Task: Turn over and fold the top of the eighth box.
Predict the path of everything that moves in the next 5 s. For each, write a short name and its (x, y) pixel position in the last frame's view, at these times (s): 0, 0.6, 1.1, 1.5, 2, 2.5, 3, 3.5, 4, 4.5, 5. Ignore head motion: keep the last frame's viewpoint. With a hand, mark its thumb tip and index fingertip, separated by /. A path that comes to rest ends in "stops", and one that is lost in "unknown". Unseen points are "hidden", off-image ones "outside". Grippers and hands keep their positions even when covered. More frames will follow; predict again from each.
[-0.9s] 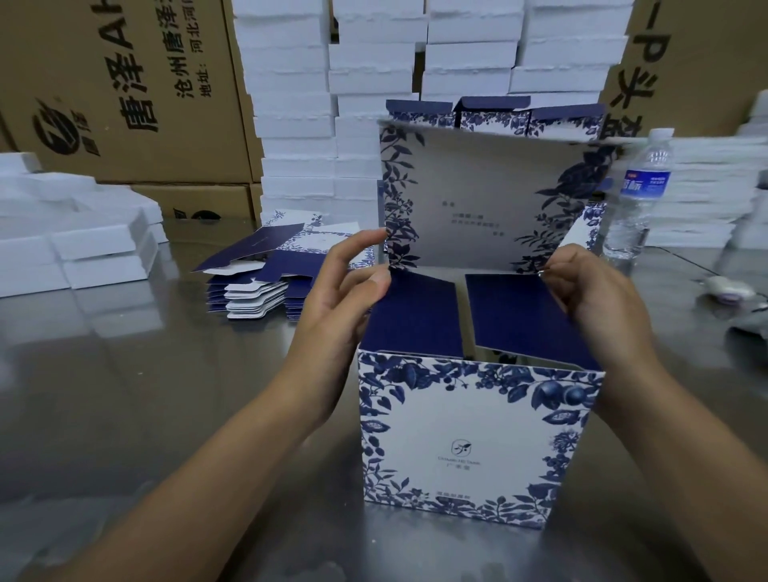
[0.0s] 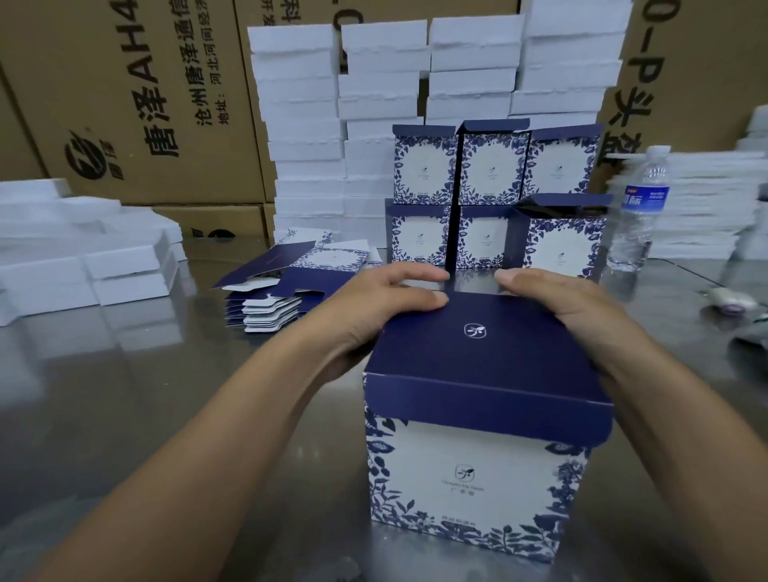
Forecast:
blue and white floral box: (482, 420) (478, 420) (484, 425) (489, 424) (484, 424) (488, 425) (469, 380) (460, 345) (454, 341) (454, 338) (454, 334)
left hand: (444, 300)/(458, 282) (486, 292)/(483, 309) (455, 289)/(440, 310) (432, 286)/(420, 318) (407, 275)/(387, 312) (456, 297)/(434, 292) (486, 351)/(475, 336) (457, 300)/(455, 294) (422, 289)/(433, 291) (402, 286)/(420, 272) (390, 288)/(410, 273)
right hand: (490, 275)/(489, 280) (481, 293)/(476, 300) (484, 292)/(492, 309) (497, 283)/(504, 304) (511, 279)/(538, 316) (511, 273)/(541, 309) (533, 253)/(517, 267) (476, 293)/(470, 295) (482, 294)/(482, 288) (501, 288)/(495, 287) (523, 283)/(514, 279)

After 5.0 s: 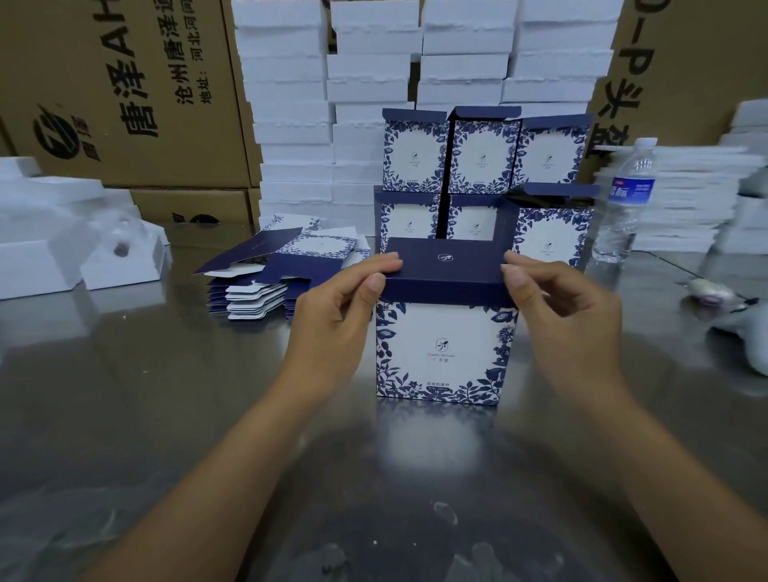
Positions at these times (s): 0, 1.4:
blue and white floral box: (444, 320) (472, 236)
left hand: (380, 273)/(400, 258) (433, 377)/(427, 385)
right hand: (515, 269)/(505, 265) (472, 239)/(477, 197)

